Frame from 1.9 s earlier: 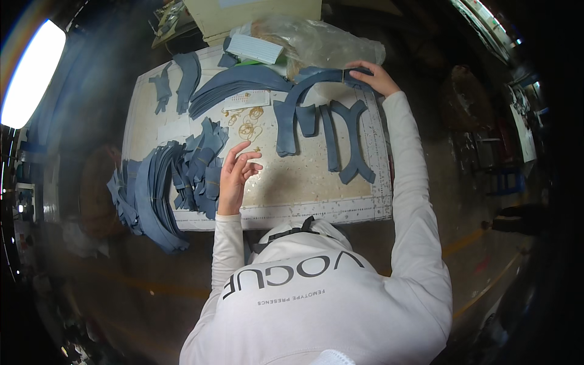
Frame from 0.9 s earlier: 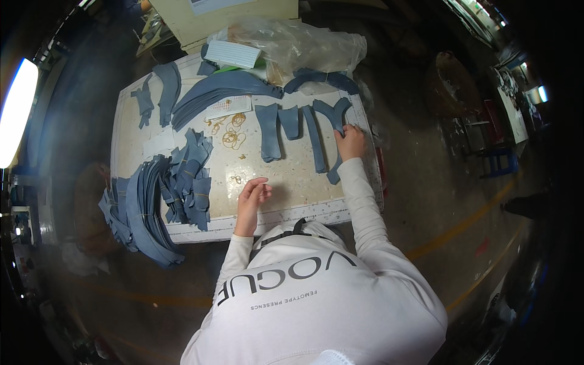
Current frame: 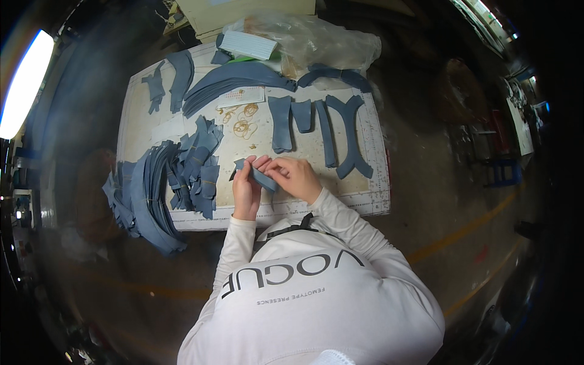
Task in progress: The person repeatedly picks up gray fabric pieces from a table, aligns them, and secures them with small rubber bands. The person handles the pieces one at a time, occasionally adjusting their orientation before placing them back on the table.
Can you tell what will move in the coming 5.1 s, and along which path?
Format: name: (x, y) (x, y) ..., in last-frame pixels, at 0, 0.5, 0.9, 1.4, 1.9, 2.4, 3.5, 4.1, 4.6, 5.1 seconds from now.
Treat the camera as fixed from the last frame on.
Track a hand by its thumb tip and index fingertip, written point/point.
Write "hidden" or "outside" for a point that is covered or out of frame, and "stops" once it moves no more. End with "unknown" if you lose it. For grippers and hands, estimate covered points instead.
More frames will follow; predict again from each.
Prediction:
bundle of assorted gray fabric pieces: (258, 176) (254, 175) (256, 176) (258, 163) (266, 167) (256, 166) (259, 178) (252, 176) (242, 180) (228, 182)
left hand: (245, 160)/(258, 156) (252, 174)/(265, 175) (254, 175)/(269, 176) (252, 161)/(266, 157) (263, 164)/(277, 165) (256, 171)/(266, 164) (249, 170)/(262, 166) (227, 168)/(253, 160) (231, 165)/(241, 166) (225, 180)/(232, 174)
right hand: (271, 172)/(271, 167) (322, 117)/(328, 109) (322, 109)/(322, 99) (316, 141)/(317, 135) (294, 110)/(294, 99) (306, 109)/(305, 100) (281, 129)/(280, 124) (236, 129)/(225, 127) (265, 186)/(261, 185) (251, 130)/(251, 124)

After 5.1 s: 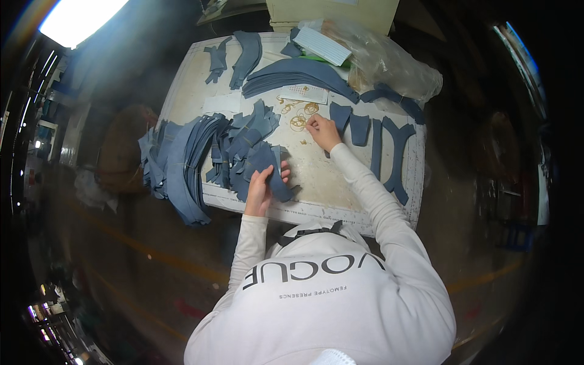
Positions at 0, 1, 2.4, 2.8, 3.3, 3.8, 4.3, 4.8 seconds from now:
bundle of assorted gray fabric pieces: (271, 171) (297, 166) (331, 163) (397, 96) stops
small yellow rubber band: (304, 125) (303, 172) (333, 163) hidden hidden hidden hidden hidden
stack of gray fabric pieces: (250, 170) (250, 170) (250, 170) (250, 170) (250, 170) (263, 170) (250, 165) (264, 169)
left hand: (270, 167)/(279, 164) (294, 161)/(299, 166) (321, 185)/(318, 179) (266, 151)/(270, 146) (219, 156)/(222, 152) (269, 165)/(262, 163) (247, 163)/(254, 159) (259, 163)/(269, 159)
right hand: (306, 128)/(308, 122) (308, 184)/(295, 177) (359, 146)/(362, 144) (427, 118)/(432, 113) (350, 162)/(345, 157) (313, 199)/(309, 195) (286, 178)/(281, 176) (275, 180)/(268, 171)

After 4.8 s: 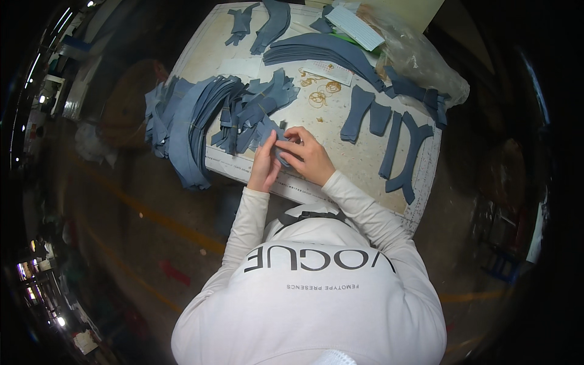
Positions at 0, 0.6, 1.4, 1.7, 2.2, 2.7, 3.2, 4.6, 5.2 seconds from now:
stack of gray fabric pieces: (276, 140) (257, 139) (284, 140) (304, 155) (304, 155) (302, 156) (301, 157) (256, 152) (261, 143)
narrow gray fabric strip: hidden hidden hidden hidden (318, 151) hidden hidden (322, 139) (322, 139)
narrow gray fabric strip: hidden hidden hidden hidden hidden hidden hidden (327, 140) (345, 157)
left hand: (271, 133)/(282, 131) (243, 122)/(254, 122) (276, 118)/(281, 113) (275, 139)/(274, 140) (281, 141)/(285, 142) (293, 144)/(309, 144) (293, 146)/(307, 139) (257, 152)/(258, 146) (258, 139)/(265, 129)
right hand: (286, 154)/(280, 143) (280, 169)/(285, 163) (294, 158)/(290, 149) (321, 166)/(324, 151) (318, 150)/(321, 143) (308, 155)/(311, 140) (304, 160)/(312, 154) (327, 158)/(330, 141) (315, 166)/(316, 157)

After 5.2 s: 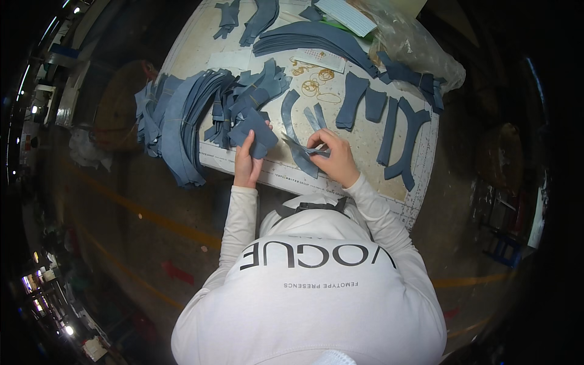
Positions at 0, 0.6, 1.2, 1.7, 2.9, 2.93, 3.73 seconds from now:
stack of gray fabric pieces: (255, 135) (294, 139) (285, 140) (293, 137) (292, 134) (294, 135) (294, 140)
flared gray fabric piece: (307, 151) (301, 134) (333, 130) (305, 135) (348, 103) (349, 103) (355, 97)
left hand: (251, 131)/(258, 120) (290, 134)/(303, 127) (275, 126)/(296, 125) (291, 130)/(298, 127) (276, 130)/(287, 125) (277, 130)/(288, 124) (271, 122)/(309, 119)
right hand: (311, 155)/(312, 147) (319, 124)/(323, 111) (337, 121)/(337, 116) (313, 131)/(316, 115) (349, 106)/(351, 93) (349, 106)/(350, 94) (324, 127)/(324, 123)

